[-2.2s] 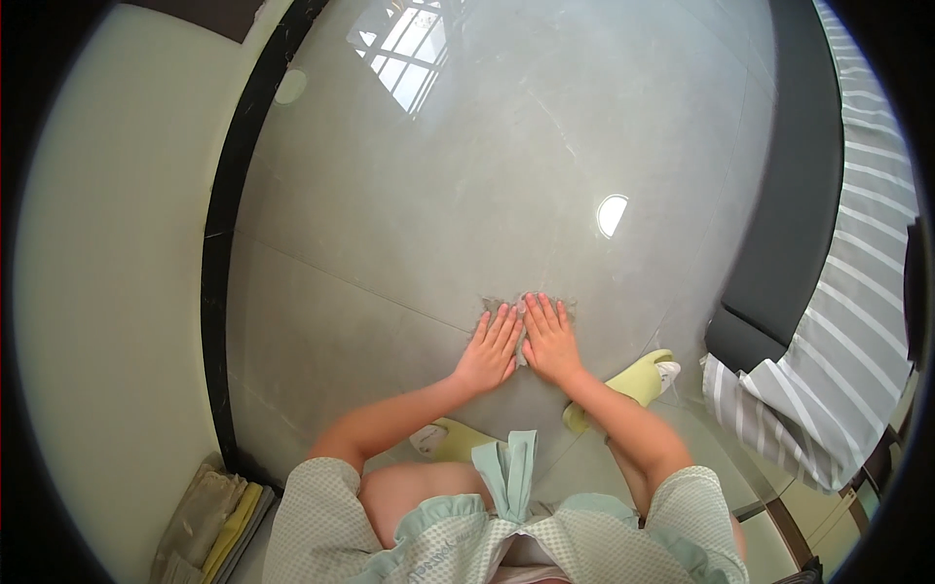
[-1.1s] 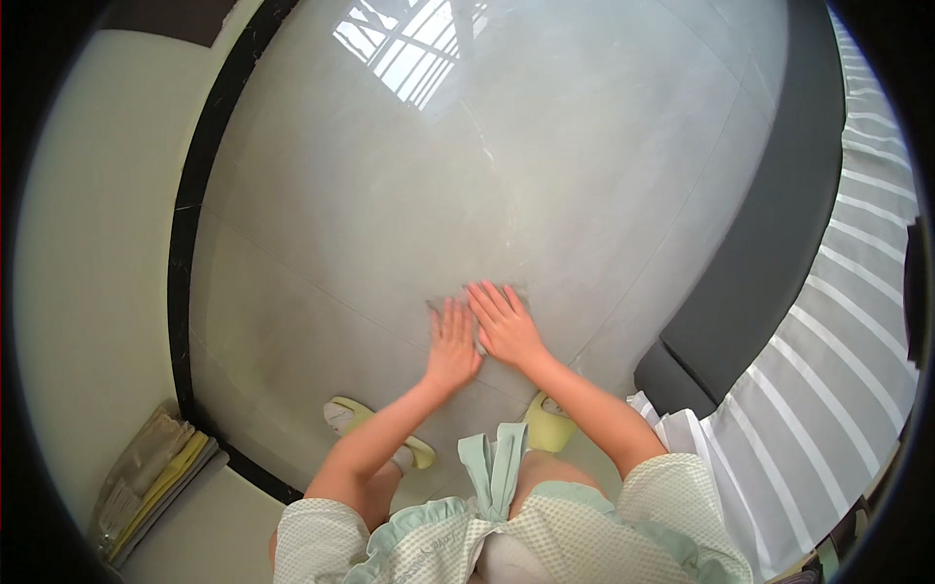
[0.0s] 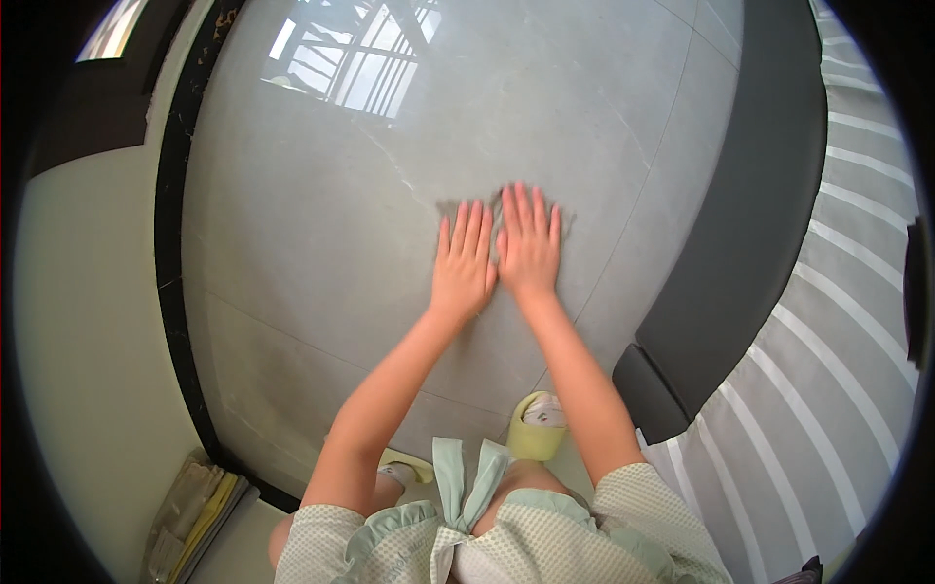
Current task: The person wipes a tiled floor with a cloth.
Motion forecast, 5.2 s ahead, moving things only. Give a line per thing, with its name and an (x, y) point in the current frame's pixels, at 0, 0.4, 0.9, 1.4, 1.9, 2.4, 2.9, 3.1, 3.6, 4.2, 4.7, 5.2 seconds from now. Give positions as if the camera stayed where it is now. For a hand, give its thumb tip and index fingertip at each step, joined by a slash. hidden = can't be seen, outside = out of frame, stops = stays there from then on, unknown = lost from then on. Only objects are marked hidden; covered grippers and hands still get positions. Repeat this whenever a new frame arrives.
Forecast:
gray cleaning cloth: (500, 238) (603, 202) (542, 297) (433, 296) (418, 279) (410, 344) (395, 337) (336, 304) (319, 381) (249, 279) (235, 327) (318, 381)
left hand: (493, 259)/(485, 211) (593, 221)/(612, 180) (526, 323)/(534, 280) (435, 313)/(409, 277) (415, 301)/(393, 265) (418, 359)/(391, 329) (400, 357)/(375, 323) (343, 315)/(319, 282) (325, 388)/(301, 366) (256, 282)/(232, 259) (238, 329)/(216, 318) (327, 384)/(297, 369)
right hand: (503, 231)/(510, 188) (614, 200)/(641, 176) (544, 294)/(563, 257) (445, 311)/(435, 272) (429, 287)/(415, 249) (427, 363)/(400, 339) (415, 355)/(386, 331) (355, 324)/(330, 295) (333, 395)/(311, 374) (260, 296)/(243, 269) (247, 334)/(225, 320) (331, 385)/(305, 373)

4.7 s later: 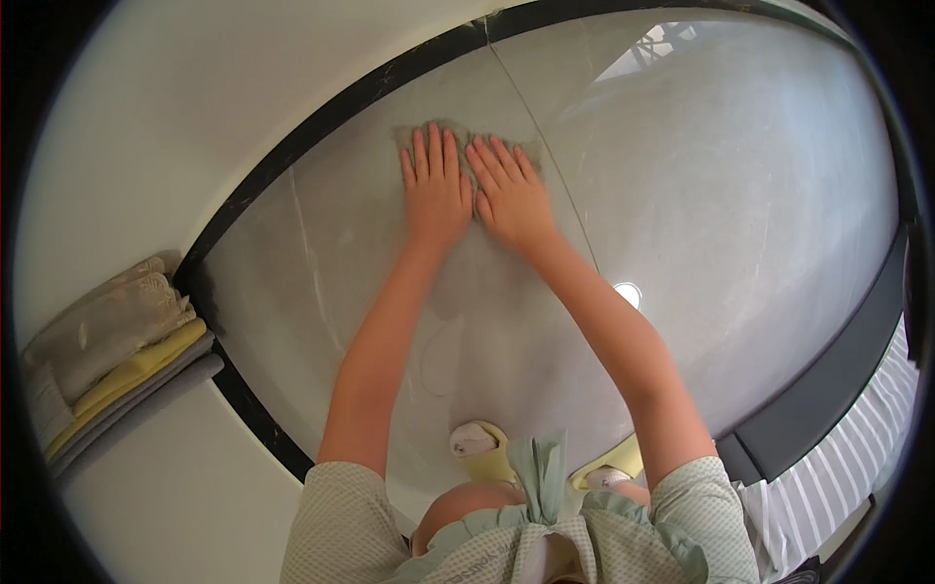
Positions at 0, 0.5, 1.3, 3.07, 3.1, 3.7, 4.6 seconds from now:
gray cleaning cloth: (469, 169) (515, 317) (568, 319) (536, 338) (548, 350) (502, 237) (571, 282)
left hand: (463, 173)/(448, 131) (513, 325)/(496, 284) (561, 334)/(560, 293) (537, 360)/(524, 324) (547, 373)/(536, 338) (500, 265)/(485, 222) (557, 308)/(568, 264)
right hand: (479, 192)/(472, 149) (529, 332)/(511, 297) (573, 343)/(571, 306) (542, 342)/(530, 308) (554, 357)/(544, 324) (510, 245)/(501, 206) (578, 290)/(589, 254)

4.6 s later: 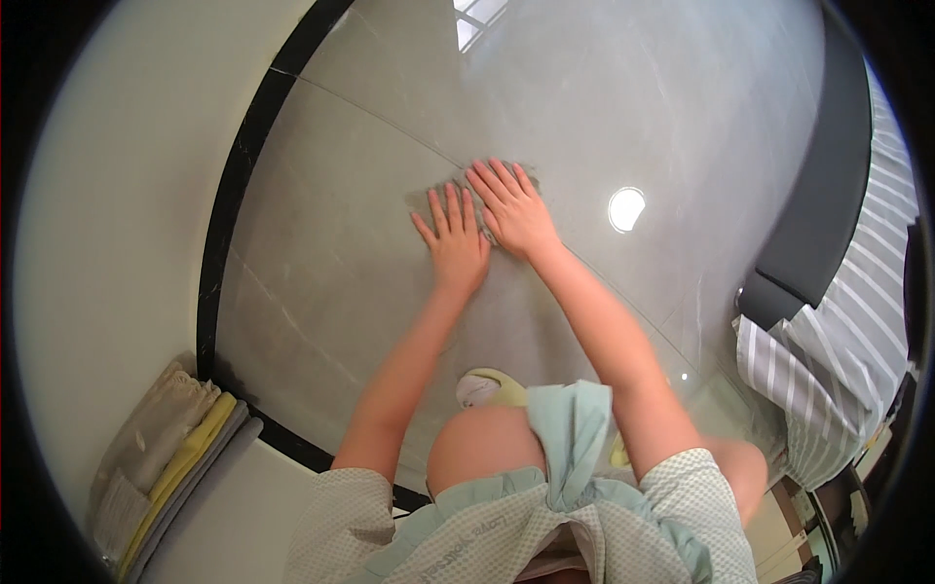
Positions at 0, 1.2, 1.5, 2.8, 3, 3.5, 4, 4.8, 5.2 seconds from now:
gray cleaning cloth: (478, 206) (579, 232) (620, 180) (641, 292) (653, 251) (701, 253) (681, 248) (600, 289) (545, 270)
left hand: (485, 235)/(465, 192) (577, 261)/(567, 220) (614, 207)/(609, 166) (632, 310)/(639, 277) (642, 276)/(649, 240) (692, 270)/(707, 242) unknown
right hand: (487, 209)/(474, 172) (588, 238)/(580, 203) (626, 185)/(633, 150) (644, 294)/(656, 260) (655, 256)/(666, 221) (696, 261)/(717, 240) (679, 259)/(697, 230) (603, 301)/(604, 267) (559, 283)/(554, 246)

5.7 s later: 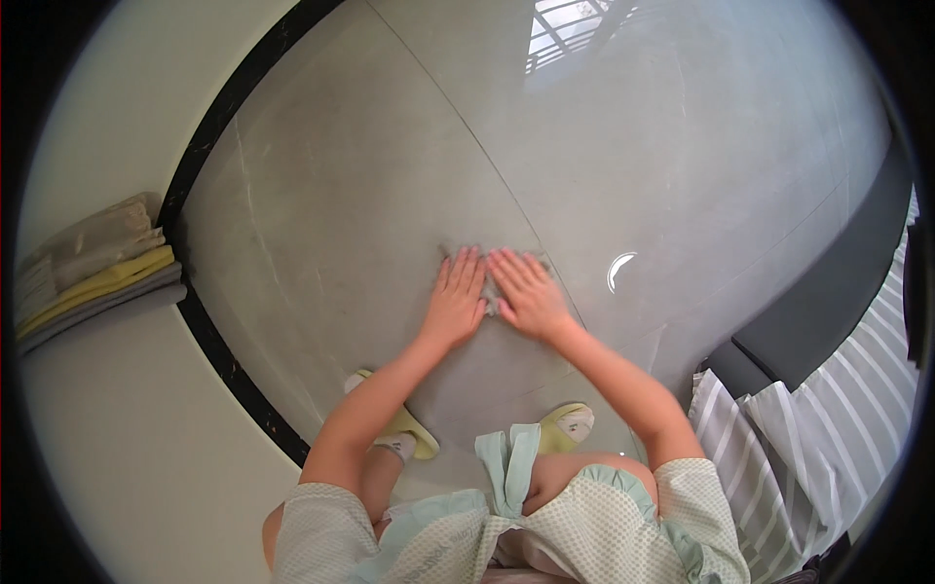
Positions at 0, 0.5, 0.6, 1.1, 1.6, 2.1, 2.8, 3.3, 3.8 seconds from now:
gray cleaning cloth: (489, 280) (391, 239) (376, 268) (420, 250) (363, 138) (383, 147) (313, 113) (319, 167) (276, 160)
left hand: (481, 300)/(476, 256) (389, 264)/(387, 222) (377, 287)/(372, 249) (412, 261)/(424, 223) (365, 154)/(352, 117) (377, 159)/(374, 121) (315, 124)/(300, 99) (320, 180)/(307, 150) (276, 170)/(259, 150)
right hand: (501, 298)/(492, 257) (397, 264)/(392, 224) (384, 288)/(377, 252) (423, 271)/(431, 233) (370, 157)/(374, 118) (389, 166)/(391, 128) (323, 120)/(316, 89) (332, 174)/(317, 145) (283, 165)/(268, 142)

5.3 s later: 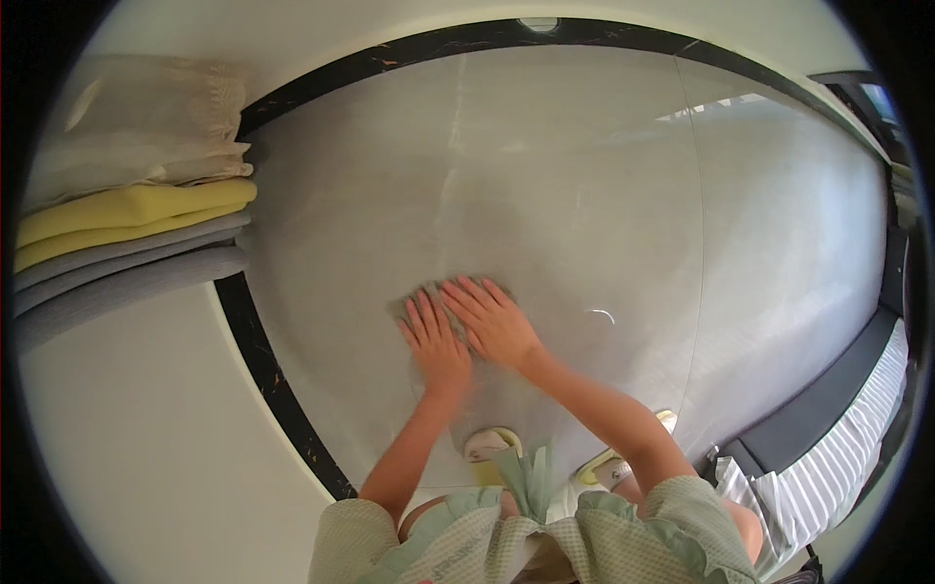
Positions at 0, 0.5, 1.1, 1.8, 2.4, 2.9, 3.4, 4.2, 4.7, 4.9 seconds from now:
gray cleaning cloth: (451, 317) (529, 220) (566, 265) (583, 360) (521, 357) (517, 307) (420, 364) (459, 162) (327, 200) (330, 278)
left hand: (454, 328)/(432, 293) (523, 251)/(514, 207) (557, 296)/(562, 255) (569, 381)/(585, 347) (519, 375)/(511, 339) (512, 324)/(507, 286) (418, 370)/(400, 343) (448, 172)/(449, 132) (325, 210)/(305, 181) (331, 286)/(305, 262)
right hand: (462, 323)/(446, 288) (535, 223)/(533, 183) (576, 272)/(577, 234) (592, 365)/(599, 331) (538, 371)/(524, 340) (527, 320)/(517, 284) (429, 374)/(412, 343) (465, 181)/(474, 139) (338, 211)/(324, 176) (340, 286)/(318, 257)

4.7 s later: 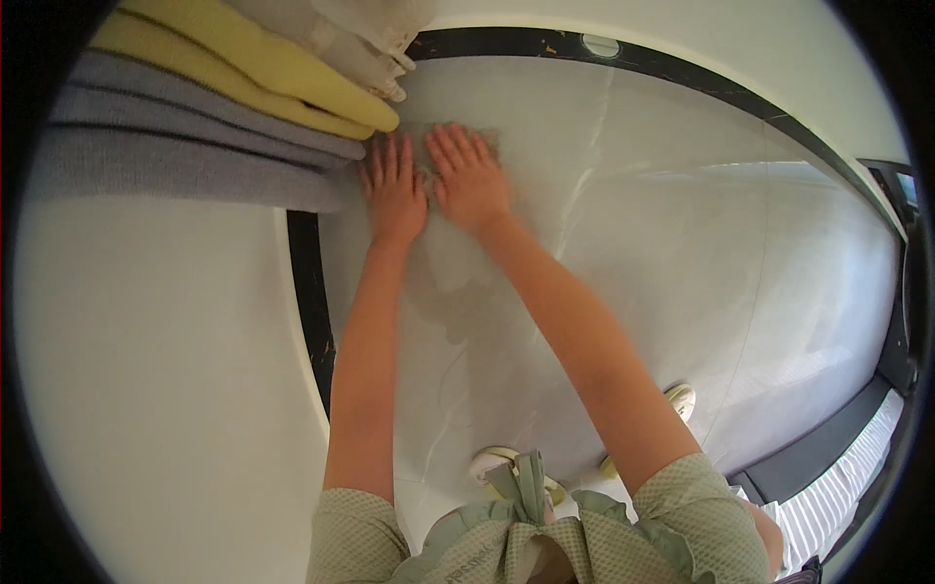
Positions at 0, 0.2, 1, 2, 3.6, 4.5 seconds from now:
gray cleaning cloth: (427, 164) (409, 246) (386, 324) (475, 281) (594, 391) (628, 409)
left hand: (420, 173)/(407, 137) (406, 255)/(384, 223) (385, 329)/(359, 305) (480, 309)/(461, 267) (566, 409)/(586, 376) (608, 423)/(625, 395)
right hand: (437, 177)/(432, 137) (419, 257)/(403, 220) (397, 331)/(375, 302) (483, 278)/(471, 242) (605, 404)/(613, 377) (637, 417)/(650, 393)

